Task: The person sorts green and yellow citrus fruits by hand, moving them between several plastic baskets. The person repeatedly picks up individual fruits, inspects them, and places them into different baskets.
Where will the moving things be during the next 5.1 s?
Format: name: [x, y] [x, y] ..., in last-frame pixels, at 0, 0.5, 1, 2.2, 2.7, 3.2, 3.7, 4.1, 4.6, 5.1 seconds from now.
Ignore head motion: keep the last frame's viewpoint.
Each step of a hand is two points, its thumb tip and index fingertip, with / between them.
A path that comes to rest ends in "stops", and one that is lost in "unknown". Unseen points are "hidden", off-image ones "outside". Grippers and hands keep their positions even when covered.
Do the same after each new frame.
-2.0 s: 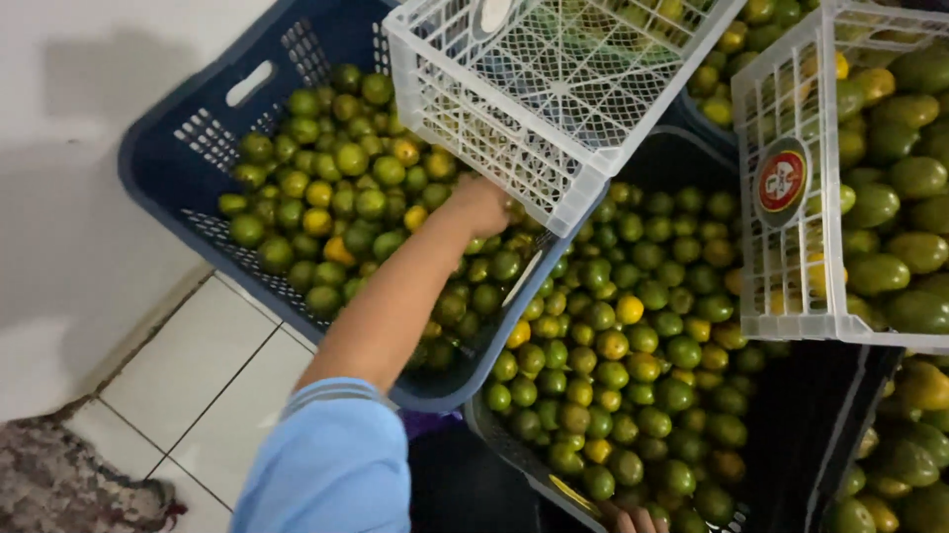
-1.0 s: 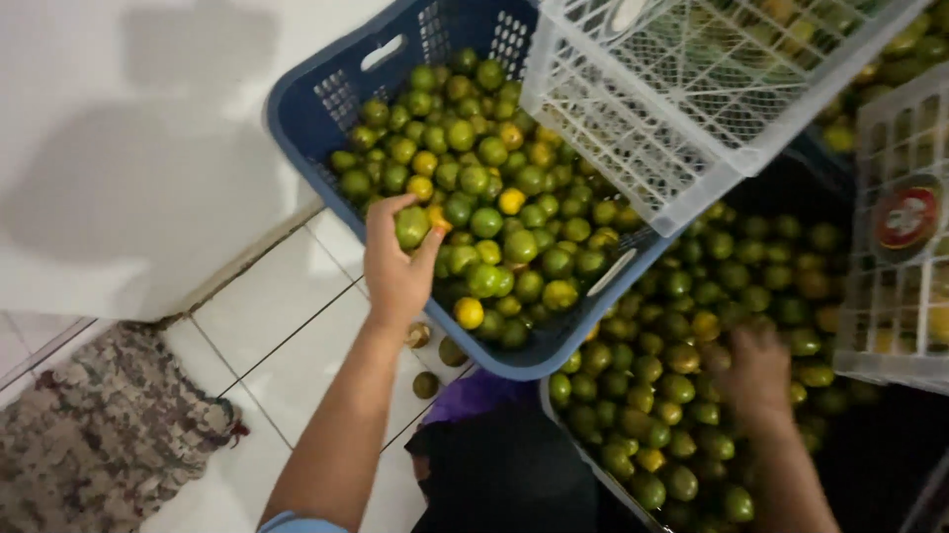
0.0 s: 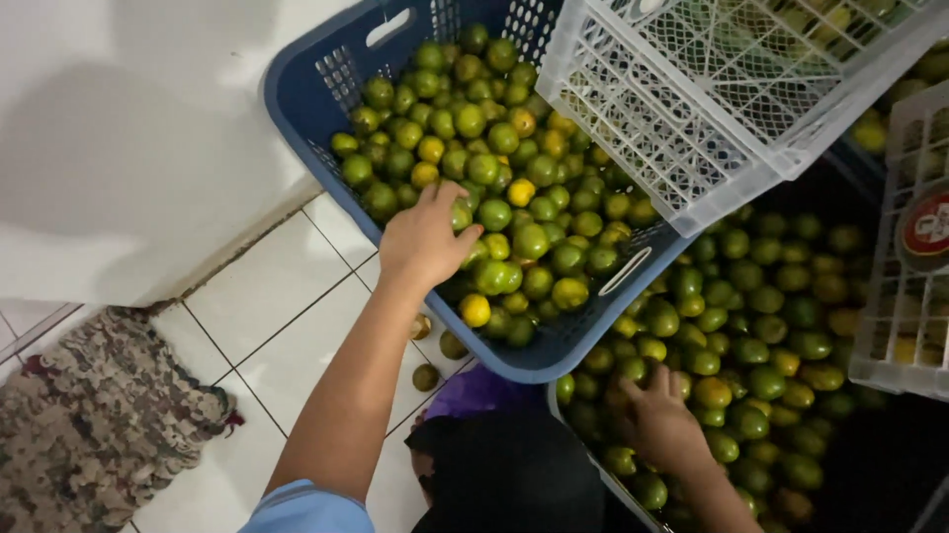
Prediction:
large green citrus fruit: [458, 213] [458, 210] [466, 205] [466, 210] [663, 337] outside hidden hidden hidden hidden
yellow-green citrus fruit: hidden hidden [728, 447] hidden [741, 421] [944, 523] hidden hidden hidden hidden
left hand: [481, 226]/[462, 199] [483, 221]/[463, 200] [492, 219]/[473, 191] [492, 212]/[471, 196] [668, 354]/[678, 326] outside outside outside outside outside
right hand: [621, 418]/[621, 387] [670, 408]/[668, 379] [740, 421]/[728, 374] [689, 445]/[691, 425] [698, 447]/[733, 411] outside/[948, 523] outside [768, 448]/[754, 433] [777, 442]/[795, 404] [805, 293]/[742, 223]

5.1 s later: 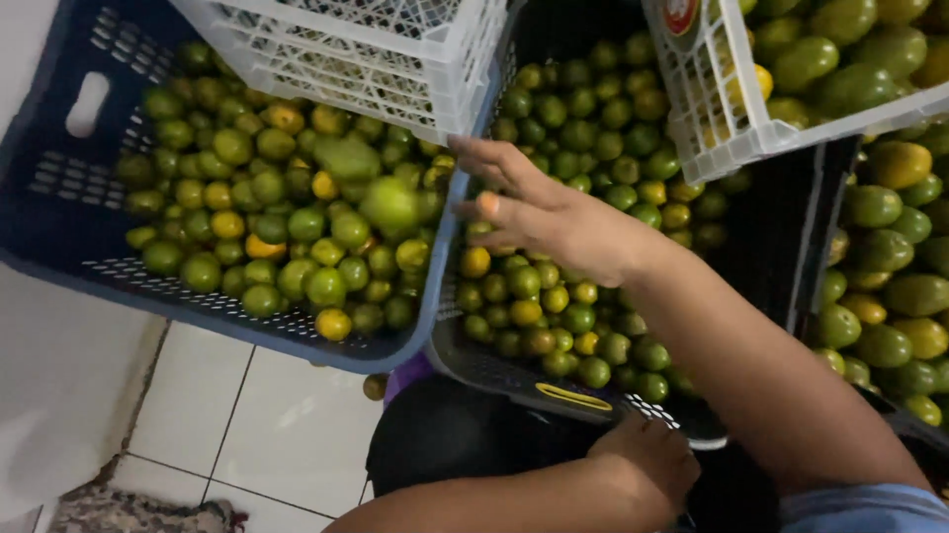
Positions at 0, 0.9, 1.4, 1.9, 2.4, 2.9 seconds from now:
bright green citrus fruit: [390, 204] [330, 184] stops
left hand: [681, 487]/[685, 473] [697, 498]/[700, 494] [696, 493]/[701, 490] [706, 501]/[712, 499] [709, 481]/[713, 471] [672, 471]/[635, 450]
right hand: [477, 203]/[445, 141] [546, 289]/[539, 253] [500, 201]/[485, 165] [589, 233]/[583, 209] [537, 274]/[521, 242] [474, 274]/[466, 250]

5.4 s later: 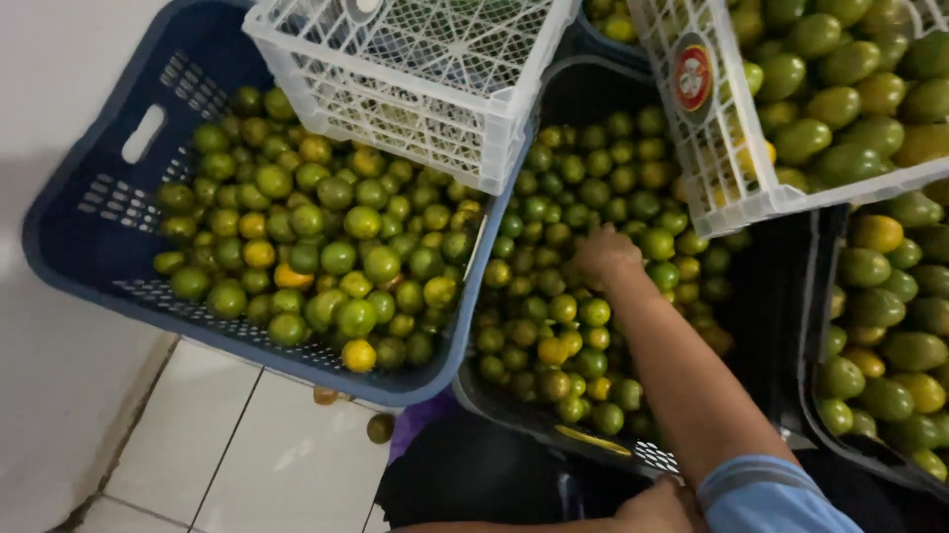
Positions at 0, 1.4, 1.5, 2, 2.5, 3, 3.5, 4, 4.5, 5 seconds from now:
large yellow citrus fruit: hidden [924, 323] outside hidden hidden hidden hidden hidden hidden hidden
left hand: [705, 513]/[708, 504] [661, 489]/[688, 465] [660, 482]/[683, 456] [681, 532]/[696, 466] outside/[710, 489] outside/[712, 485] outside/[732, 506] [721, 531]/[743, 516] [719, 527]/[745, 513] outside/[751, 529]
right hand: [582, 269]/[588, 248] outside outside outside [645, 306]/[655, 261] [653, 303]/[659, 264] [622, 336]/[622, 292] [655, 288]/[651, 270] [632, 311]/[633, 278] [644, 294]/[637, 278]

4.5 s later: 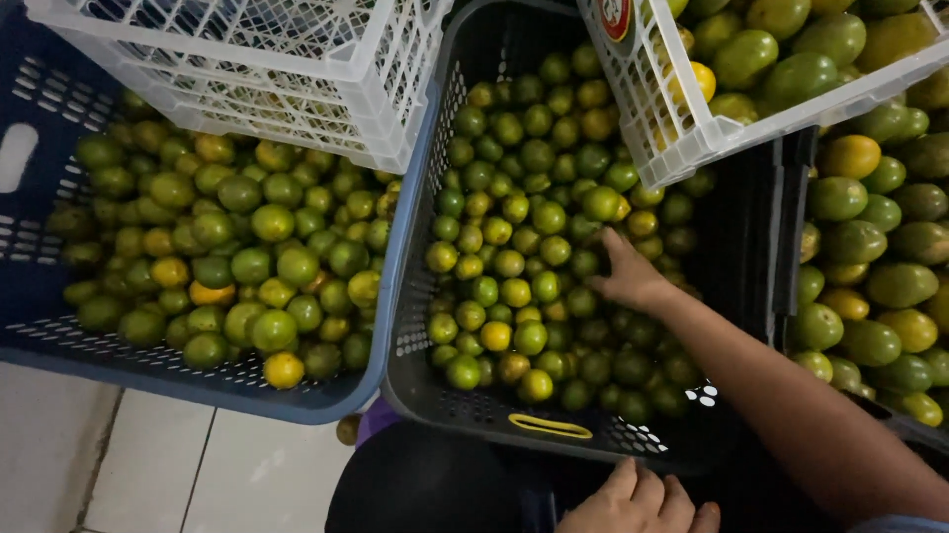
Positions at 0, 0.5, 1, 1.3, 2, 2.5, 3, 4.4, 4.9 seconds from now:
left hand: [682, 515]/[710, 498] outside/[715, 517] outside/[717, 523] outside/[718, 526] outside/[718, 511] outside/[718, 522] [683, 531]/[687, 514] [688, 527]/[721, 510] outside/[715, 518]
right hand: [590, 278]/[588, 242] [594, 260]/[589, 242] [629, 281]/[648, 280] [627, 311]/[642, 280] [653, 315]/[635, 298] [622, 309]/[624, 267] [525, 268]/[516, 239] [675, 271]/[675, 252] [649, 277]/[631, 266]

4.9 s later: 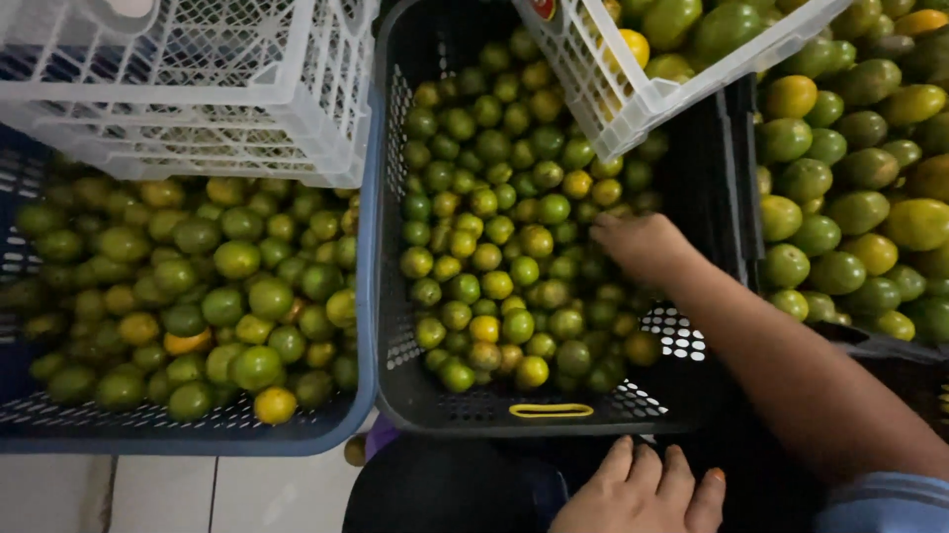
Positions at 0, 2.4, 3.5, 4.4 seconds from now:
left hand: [702, 494]/[717, 472] outside/[662, 487] outside/[663, 522] outside
right hand: [622, 247]/[603, 239] [653, 454]/[657, 448] [497, 467]/[482, 446] [638, 367]/[608, 338]

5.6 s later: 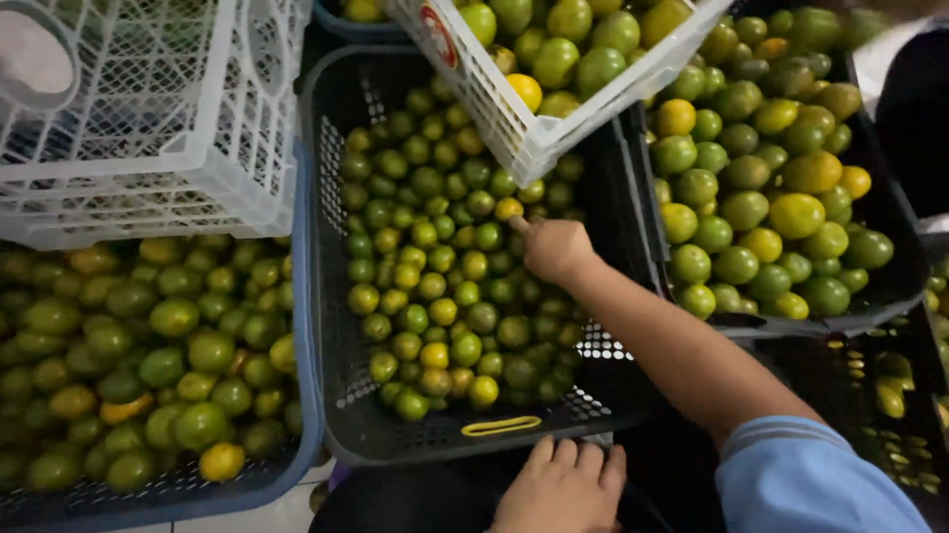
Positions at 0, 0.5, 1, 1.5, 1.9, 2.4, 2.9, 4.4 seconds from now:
green citrus fruit: hidden [513, 257] [592, 219] hidden hidden hidden hidden hidden
olive-green citrus fruit: hidden [556, 267] [632, 251] hidden hidden hidden hidden hidden
left hand: [616, 511]/[620, 446] [614, 509]/[616, 436] [603, 463]/[620, 446] [618, 479]/[631, 452] [634, 494]/[632, 480] [649, 489]/[646, 474] [652, 486]/[652, 470] [634, 481]/[635, 476]
right hand: [535, 249]/[513, 217] [519, 244]/[505, 236] [613, 215]/[576, 214] [774, 131]/[782, 99] [483, 319]/[474, 287] [530, 328]/[510, 304] [471, 410]/[420, 393] [488, 296]/[447, 304]

